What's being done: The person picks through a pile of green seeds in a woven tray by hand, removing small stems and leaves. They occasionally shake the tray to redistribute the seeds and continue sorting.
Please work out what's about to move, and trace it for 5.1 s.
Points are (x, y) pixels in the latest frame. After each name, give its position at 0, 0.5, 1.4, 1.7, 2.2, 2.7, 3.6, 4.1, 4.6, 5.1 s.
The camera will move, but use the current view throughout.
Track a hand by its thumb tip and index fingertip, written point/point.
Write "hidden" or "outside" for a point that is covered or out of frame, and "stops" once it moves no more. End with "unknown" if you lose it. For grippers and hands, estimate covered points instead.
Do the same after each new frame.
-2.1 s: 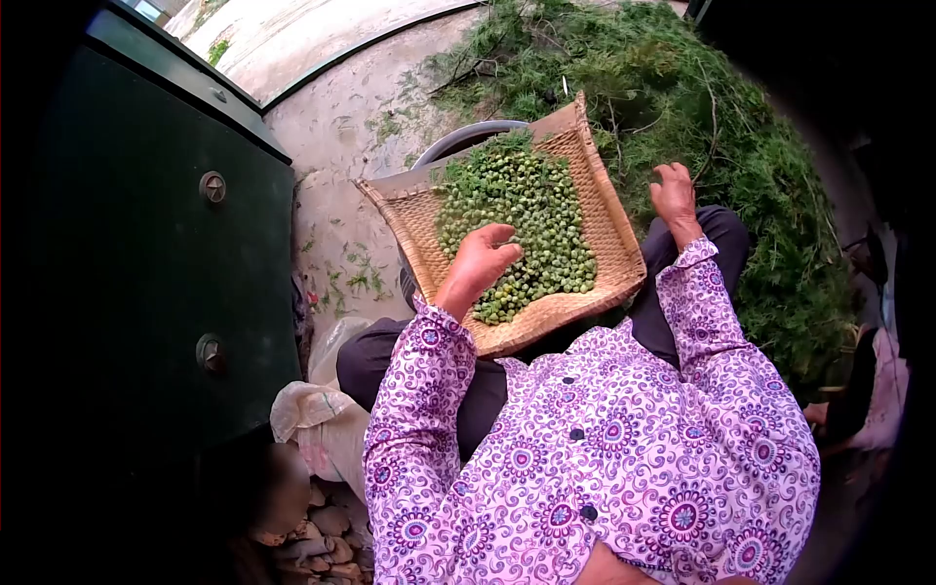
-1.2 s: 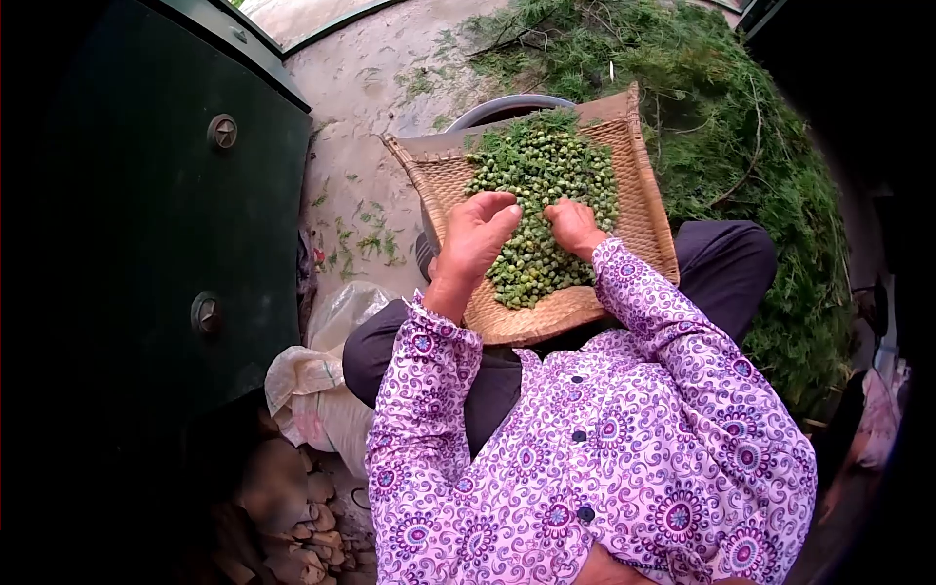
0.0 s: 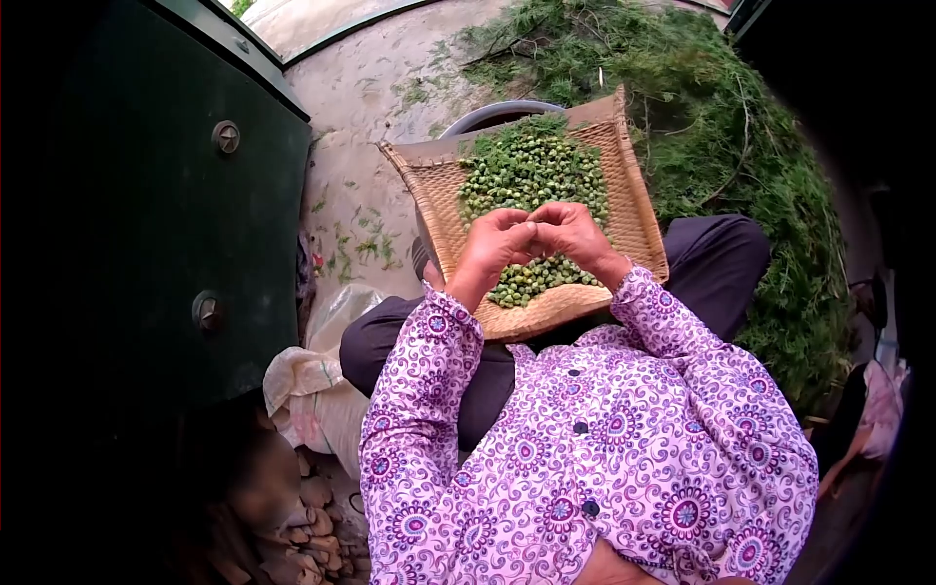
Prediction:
left hand: (534, 222)/(531, 218) (534, 239)/(535, 231) (500, 209)/(500, 206) (505, 205)/(503, 204) (506, 194)/(505, 192) (510, 198)/(509, 196) (511, 199)/(510, 197) (512, 201)/(509, 198) (512, 203)/(509, 200) (546, 233)/(548, 223)
right hand: (534, 227)/(531, 231) (572, 185)/(572, 185) (544, 221)/(548, 223) (530, 225)/(534, 222) (536, 241)/(540, 236) (526, 254)/(520, 254) (536, 260)/(533, 257) (498, 264)/(498, 262) (530, 245)/(531, 245) (557, 228)/(554, 228)

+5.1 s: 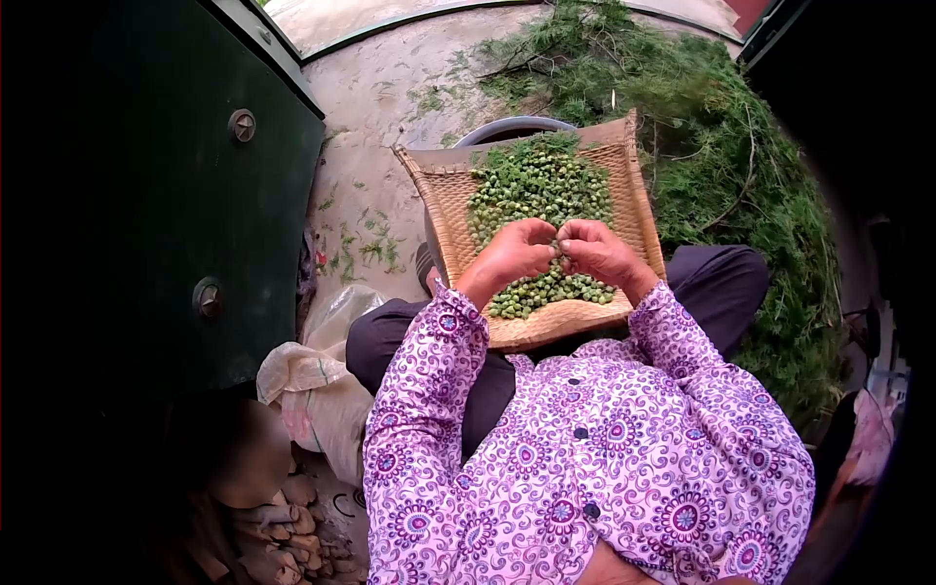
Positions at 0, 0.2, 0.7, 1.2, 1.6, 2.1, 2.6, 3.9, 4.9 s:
left hand: (554, 249)/(556, 240) (547, 253)/(552, 247) (528, 243)/(532, 239) (524, 246)/(533, 241) (530, 247)/(536, 245) (526, 249)/(532, 245) (529, 252)/(537, 249) (530, 247)/(531, 247) (533, 282)/(530, 274)
right hand: (565, 245)/(562, 245) (584, 227)/(580, 226) (539, 279)/(544, 267) (556, 259)/(560, 259) (542, 271)/(544, 266) (566, 250)/(572, 250) (604, 246)/(603, 228) (533, 282)/(529, 282) (696, 202)/(705, 183)

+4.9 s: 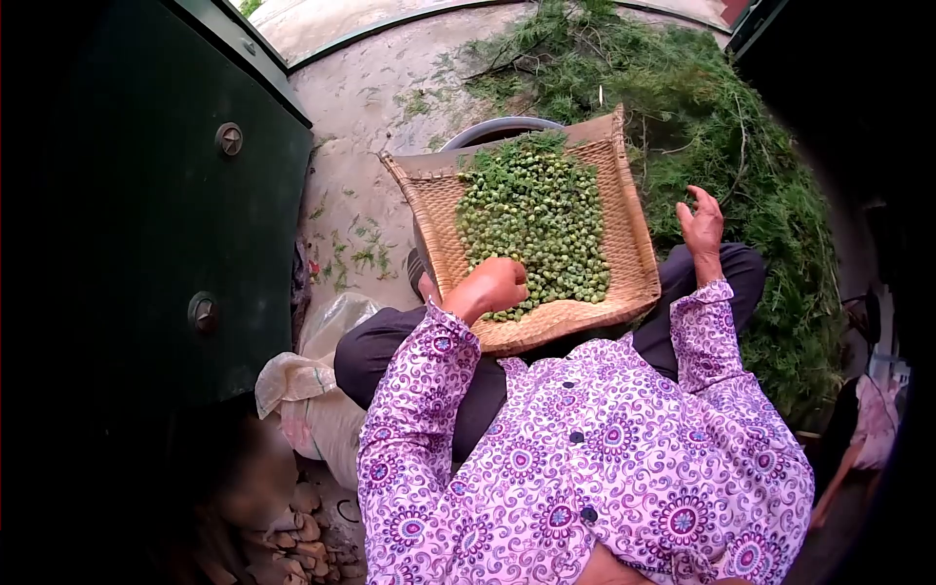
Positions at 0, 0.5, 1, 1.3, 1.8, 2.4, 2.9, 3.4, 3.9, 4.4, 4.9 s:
left hand: (522, 291)/(519, 282) (516, 242)/(511, 233) (517, 238)/(511, 232) (518, 239)/(511, 232) (516, 238)/(510, 232) (515, 240)/(510, 234) (543, 263)/(535, 240) (535, 268)/(534, 259) (488, 286)/(493, 279) (491, 277)/(494, 273) (499, 280)/(495, 272)
right hand: (686, 201)/(695, 181) (540, 270)/(542, 237) (525, 321)/(503, 297) (552, 273)/(546, 263) (536, 266)/(539, 263) (528, 255)/(529, 257) (543, 244)/(541, 247) (553, 240)/(550, 242) (630, 234)/(627, 225) (592, 264)/(590, 263) (581, 252)/(583, 250)

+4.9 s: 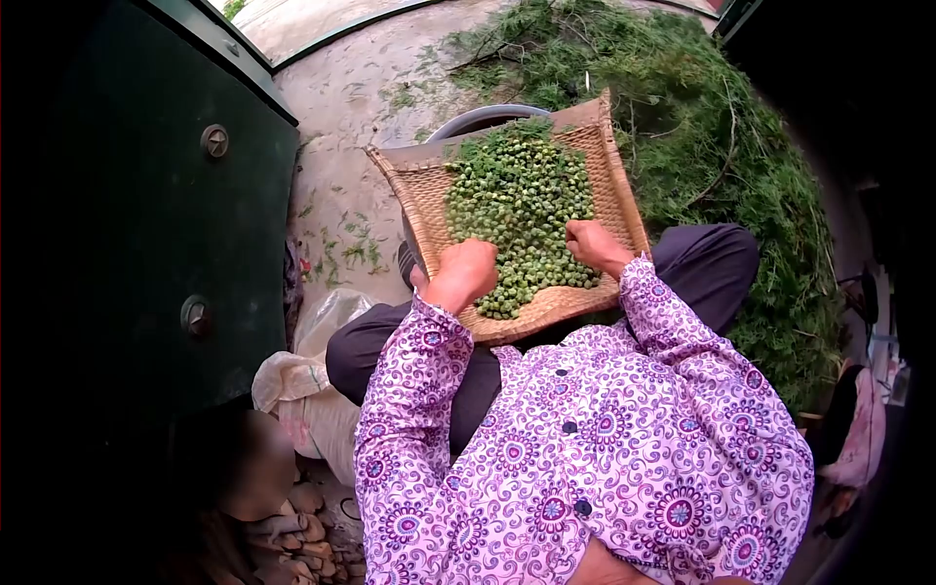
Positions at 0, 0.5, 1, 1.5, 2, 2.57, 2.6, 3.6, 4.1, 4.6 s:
left hand: (488, 272)/(484, 264) (481, 267)/(484, 264) (484, 267)/(484, 265) (491, 269)/(491, 263) (534, 249)/(531, 238) (518, 242)/(511, 229) (518, 242)/(511, 229) (535, 255)/(535, 249) (505, 250)/(507, 247) (512, 251)/(512, 249)
right hand: (572, 241)/(574, 239) (560, 251)/(558, 251) (556, 262)/(551, 263) (547, 258)/(549, 260) (610, 195)/(608, 194) (524, 280)/(535, 273) (521, 282)/(533, 275) (542, 250)/(551, 261) (609, 213)/(612, 197) (530, 229)/(529, 230)

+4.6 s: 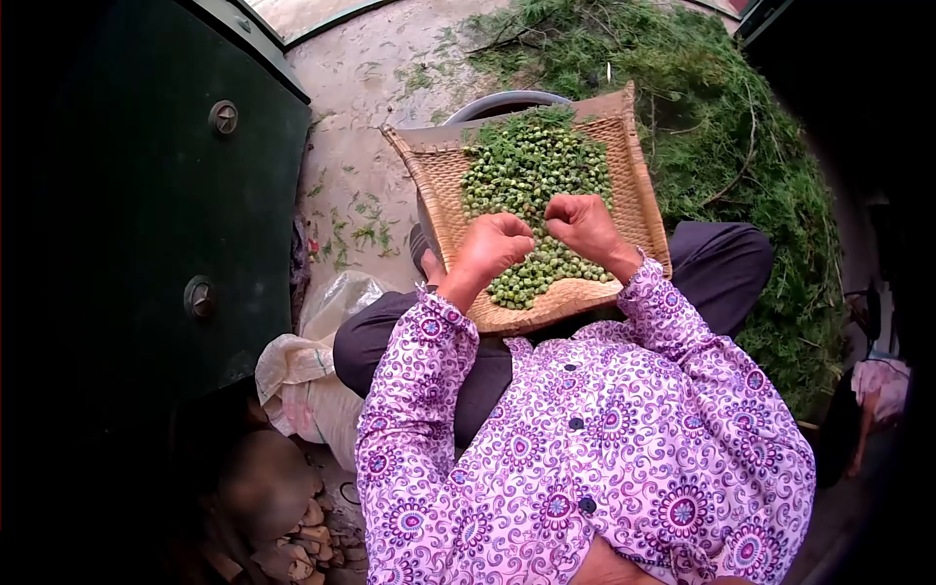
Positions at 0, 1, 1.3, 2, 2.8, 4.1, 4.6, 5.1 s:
pile of green seeds: (537, 197) (540, 195) (543, 196) (543, 196) (543, 196) (540, 202) (542, 198) (553, 209)
left hand: (531, 243)/(531, 240) (523, 228)/(518, 224) (534, 236)/(526, 230) (539, 232)/(539, 230) (552, 229)/(550, 230) (535, 242)/(526, 228) (534, 239)/(526, 227) (529, 263)/(525, 254)
right hand: (551, 221)/(550, 221) (536, 262)/(535, 259) (564, 242)/(562, 245) (556, 223)/(554, 227) (563, 216)/(559, 222) (600, 219)/(596, 199) (548, 285)/(537, 264) (702, 152)/(702, 136)

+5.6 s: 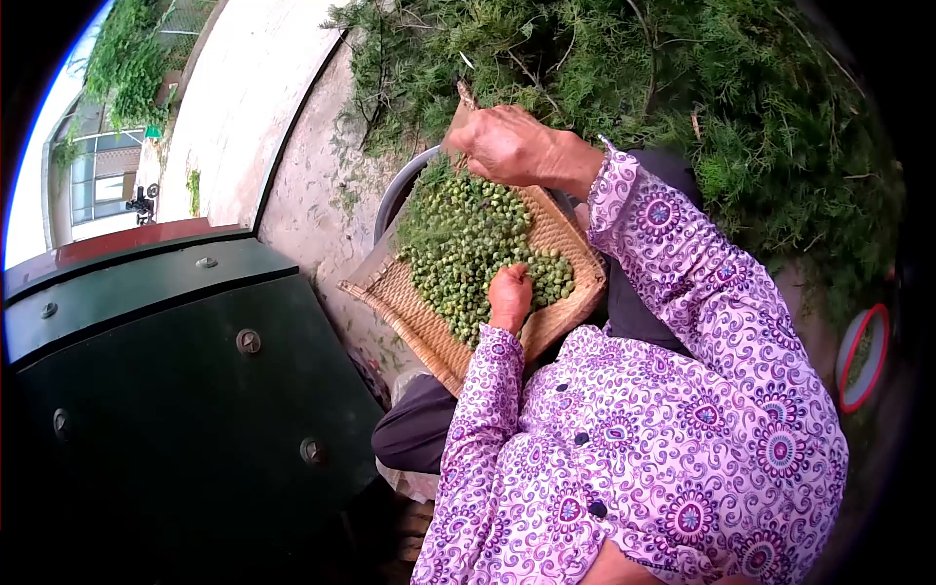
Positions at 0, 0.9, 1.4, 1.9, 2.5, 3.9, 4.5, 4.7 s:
pile of green seeds: (474, 249) (488, 263) (491, 267) (492, 266) (498, 267) (511, 268) stops
left hand: (526, 276)/(525, 267) (535, 287)/(533, 278) (539, 297)/(544, 280) (533, 308)/(538, 296) (538, 306)/(538, 299) (523, 276)/(524, 274) (535, 331)/(537, 325) (548, 324)/(544, 320)
right hand: (474, 163)/(470, 151) (480, 146)/(492, 165) (472, 152)/(485, 174) (494, 162)/(497, 170) (503, 166)/(507, 172) (530, 270)/(513, 250) (530, 266)/(522, 264) (530, 255)/(526, 256)

